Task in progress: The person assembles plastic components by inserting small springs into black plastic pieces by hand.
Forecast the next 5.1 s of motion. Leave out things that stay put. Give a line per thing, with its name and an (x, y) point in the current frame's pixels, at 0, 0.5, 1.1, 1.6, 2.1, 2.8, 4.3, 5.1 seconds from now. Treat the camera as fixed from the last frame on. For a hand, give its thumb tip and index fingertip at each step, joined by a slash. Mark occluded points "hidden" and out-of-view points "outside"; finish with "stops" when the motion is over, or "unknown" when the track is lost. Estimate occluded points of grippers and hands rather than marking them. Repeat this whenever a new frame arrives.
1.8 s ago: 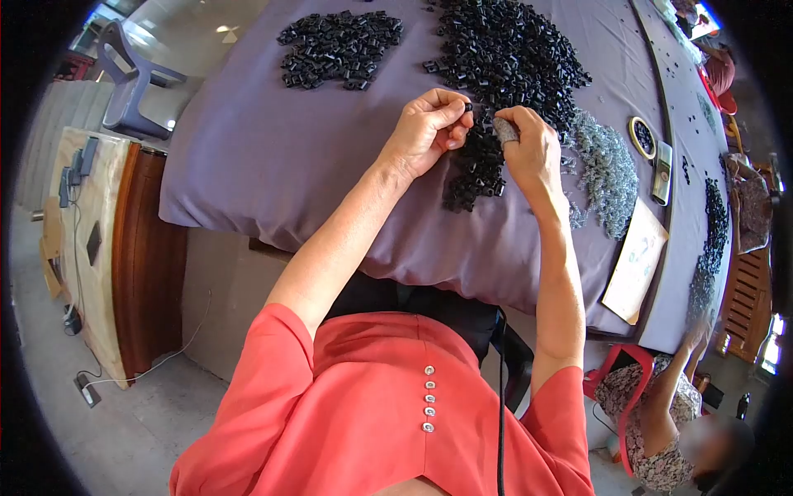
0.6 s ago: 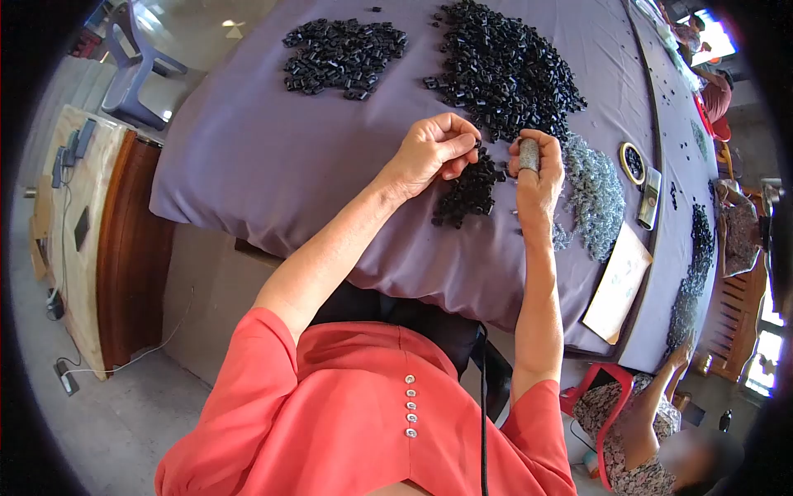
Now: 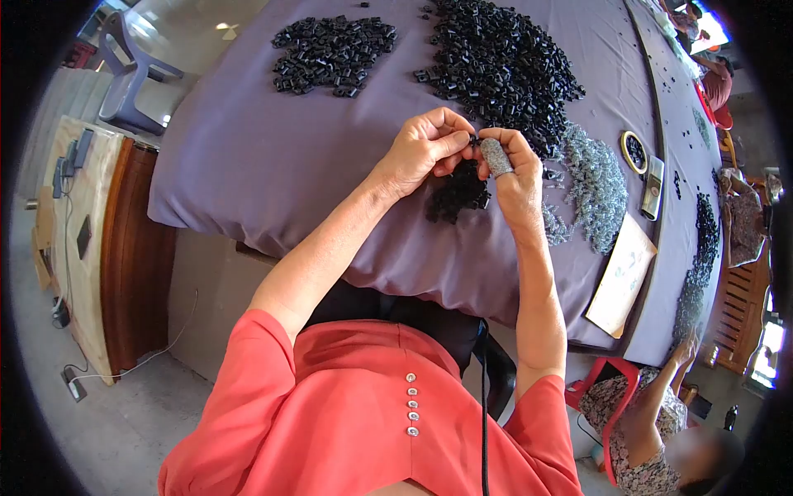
left hand: (467, 135)/(470, 133) (468, 135)/(471, 138) (473, 145)/(474, 147) (475, 153)/(476, 152) (474, 155)/(475, 157) (477, 159)/(474, 160) (479, 154)/(476, 142) (444, 131)/(434, 137)
right hand: (489, 152)/(480, 136) (488, 158)/(479, 138) (484, 151)/(486, 152) (483, 160)/(488, 158) (481, 164)/(489, 165) (478, 165)/(488, 166) (460, 170)/(467, 155) (516, 156)/(509, 135)

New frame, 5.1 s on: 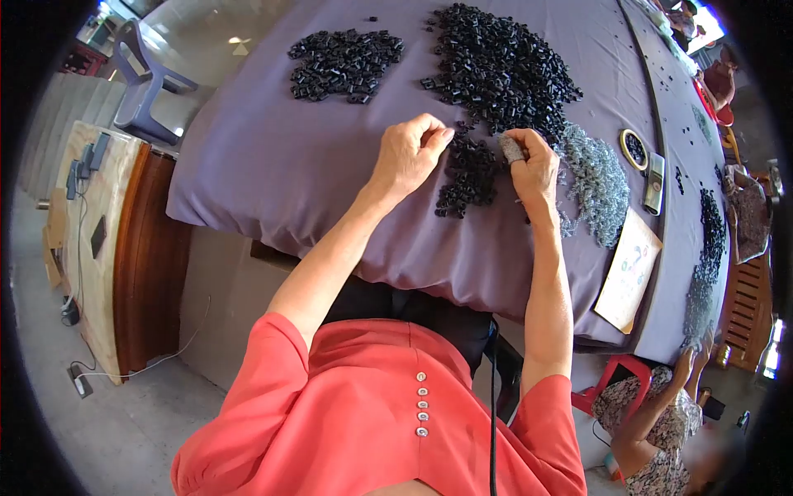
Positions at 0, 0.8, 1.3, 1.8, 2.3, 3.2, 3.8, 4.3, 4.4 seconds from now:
left hand: (449, 131)/(441, 137) (459, 104)/(456, 87) (478, 132)/(480, 109) (478, 138)/(483, 122) (458, 107)/(469, 103) (472, 128)/(489, 119) (477, 130)/(494, 125) stops
right hand: (518, 153)/(510, 135) (512, 153)/(507, 141) (517, 159)/(507, 137) (508, 156)/(500, 134) (537, 140)/(531, 123) (510, 158)/(504, 128) (484, 155)/(487, 144) (530, 123)/(528, 112) (557, 120)/(551, 112)

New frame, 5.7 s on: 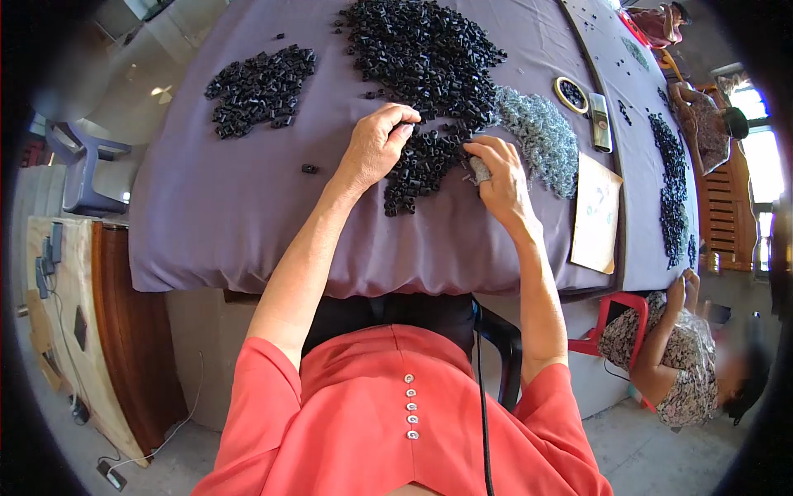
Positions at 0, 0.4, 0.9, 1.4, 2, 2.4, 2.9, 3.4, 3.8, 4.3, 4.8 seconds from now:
right hand: (490, 173)/(473, 147) (521, 195)/(511, 163) (506, 186)/(497, 153) (503, 136)/(494, 105) (510, 167)/(499, 133) (495, 164)/(491, 136) (516, 180)/(512, 143) (513, 162)/(512, 135) (514, 162)/(510, 139) (503, 164)/(507, 149) (507, 172)/(510, 154)

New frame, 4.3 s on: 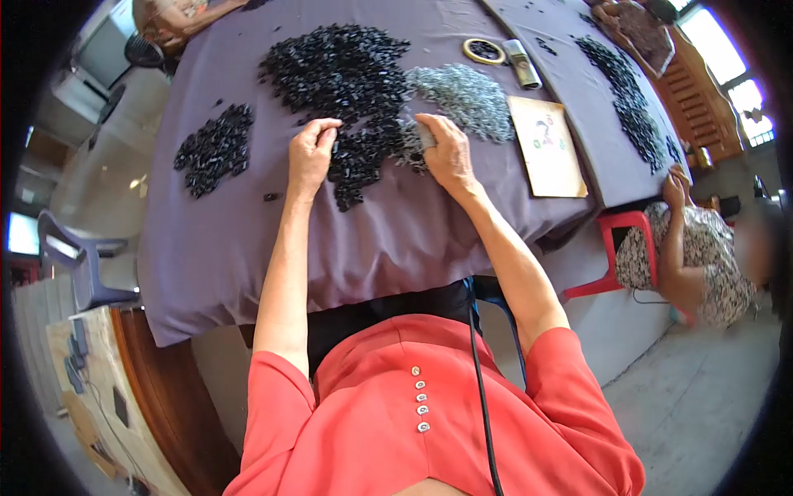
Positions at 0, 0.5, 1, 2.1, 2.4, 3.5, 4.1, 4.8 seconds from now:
right hand: (424, 132)/(421, 118) (431, 137)/(425, 121) (434, 140)/(427, 122) (432, 140)/(425, 122) (429, 137)/(422, 122) (420, 108)/(410, 100) (420, 108)/(412, 103) (416, 105)/(401, 93)

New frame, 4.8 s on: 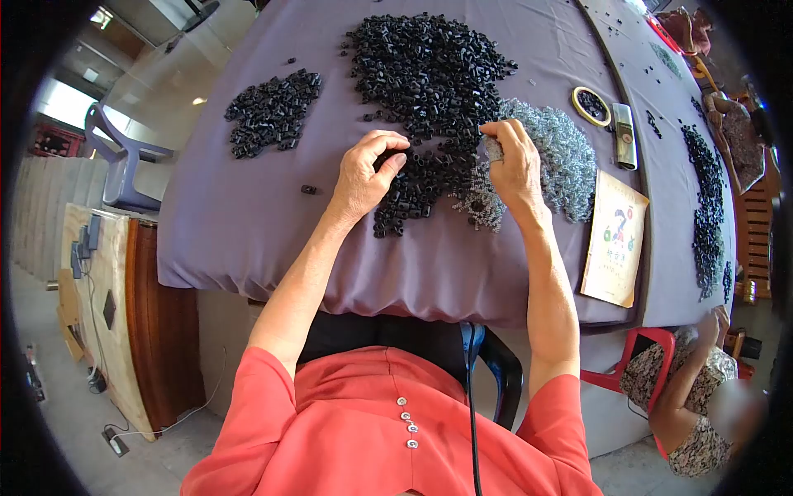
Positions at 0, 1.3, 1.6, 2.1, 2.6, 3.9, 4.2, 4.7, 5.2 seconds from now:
black plastic piece: hidden (427, 145) (431, 151) (434, 150) (408, 123) (390, 110) (399, 115) (408, 122) (414, 127)
left hand: (403, 156)/(405, 144) (427, 152)/(425, 137) (433, 156)/(432, 144) (430, 153)/(429, 143) (408, 129)/(409, 120) (381, 109)/(389, 105) (389, 115)/(397, 110) (400, 123)/(406, 116) (404, 126)/(410, 121)
right hand: (501, 149)/(489, 129) (463, 162)/(451, 140) (462, 166)/(446, 145) (451, 155)/(443, 141) (427, 128)/(416, 116) (426, 142)/(416, 134) (431, 144)/(426, 135) (447, 145)/(431, 120) (429, 133)/(423, 121)

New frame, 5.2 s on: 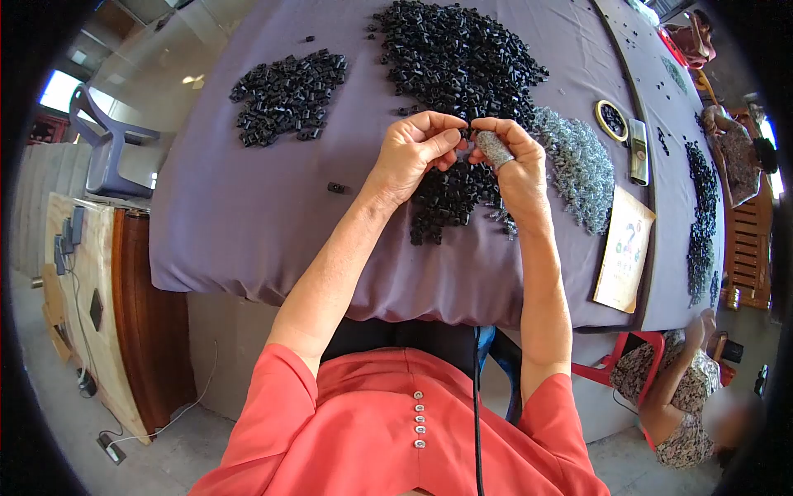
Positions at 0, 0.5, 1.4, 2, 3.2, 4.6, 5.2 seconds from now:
black plastic piece: (466, 133) (467, 138) (465, 145) (468, 149) hidden hidden hidden
left hand: (457, 131)/(462, 126) (459, 136)/(465, 132) (459, 139)/(463, 142) (462, 143)/(466, 148) (472, 161)/(468, 161) (465, 143)/(464, 145) (414, 119)/(406, 124)
right hand: (481, 141)/(475, 128) (477, 142)/(472, 134) (474, 148)/(475, 144) (472, 156)/(478, 152) (468, 164)/(483, 168) (457, 160)/(467, 154) (541, 162)/(534, 149)

